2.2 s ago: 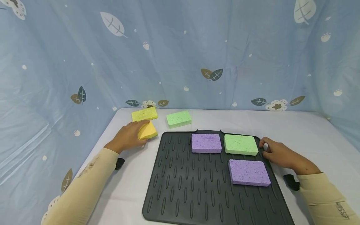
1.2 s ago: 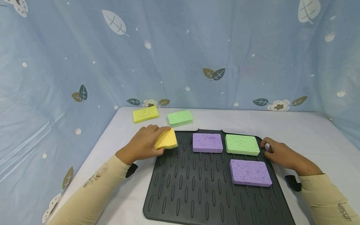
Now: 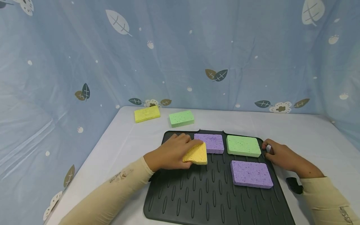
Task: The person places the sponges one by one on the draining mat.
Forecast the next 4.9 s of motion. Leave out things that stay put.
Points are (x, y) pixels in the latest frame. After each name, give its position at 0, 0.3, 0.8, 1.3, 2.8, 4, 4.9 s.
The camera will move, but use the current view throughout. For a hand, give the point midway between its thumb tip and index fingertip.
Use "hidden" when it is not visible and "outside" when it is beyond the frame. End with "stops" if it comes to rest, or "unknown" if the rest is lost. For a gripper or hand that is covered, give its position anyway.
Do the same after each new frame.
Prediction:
golden yellow wavy sponge: (193, 154) (200, 156) (209, 160) (213, 166) (213, 169) (211, 168) (211, 168)
left hand: (196, 154) (202, 156) (213, 162) (218, 169) (220, 168) (196, 129) (184, 121)

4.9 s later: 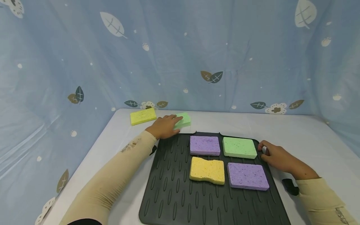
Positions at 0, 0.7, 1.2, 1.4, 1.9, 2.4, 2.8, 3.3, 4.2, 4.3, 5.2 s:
light green sponge: (179, 121) (179, 121) (179, 121) (179, 121) (176, 121) (172, 123) (172, 127) (173, 133) (173, 143) stops
left hand: (180, 123) (176, 122) (175, 122) (175, 123) (173, 123) (169, 126) (168, 131) (169, 137) (169, 145) stops

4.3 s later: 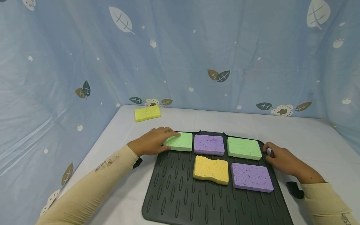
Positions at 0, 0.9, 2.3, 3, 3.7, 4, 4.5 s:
left hand: (174, 144) (174, 145) (167, 119) (156, 117) (151, 113) unknown

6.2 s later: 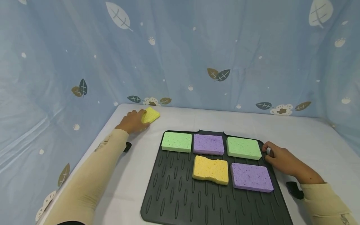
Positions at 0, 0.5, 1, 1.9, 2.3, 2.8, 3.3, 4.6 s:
lemon yellow rectangular sponge: (149, 116) (149, 119) (154, 121) (160, 130) (165, 137) (171, 145) (175, 157) hidden
left hand: (144, 117) (145, 120) (151, 123) (157, 134) (163, 140) (169, 147) (173, 159) unknown

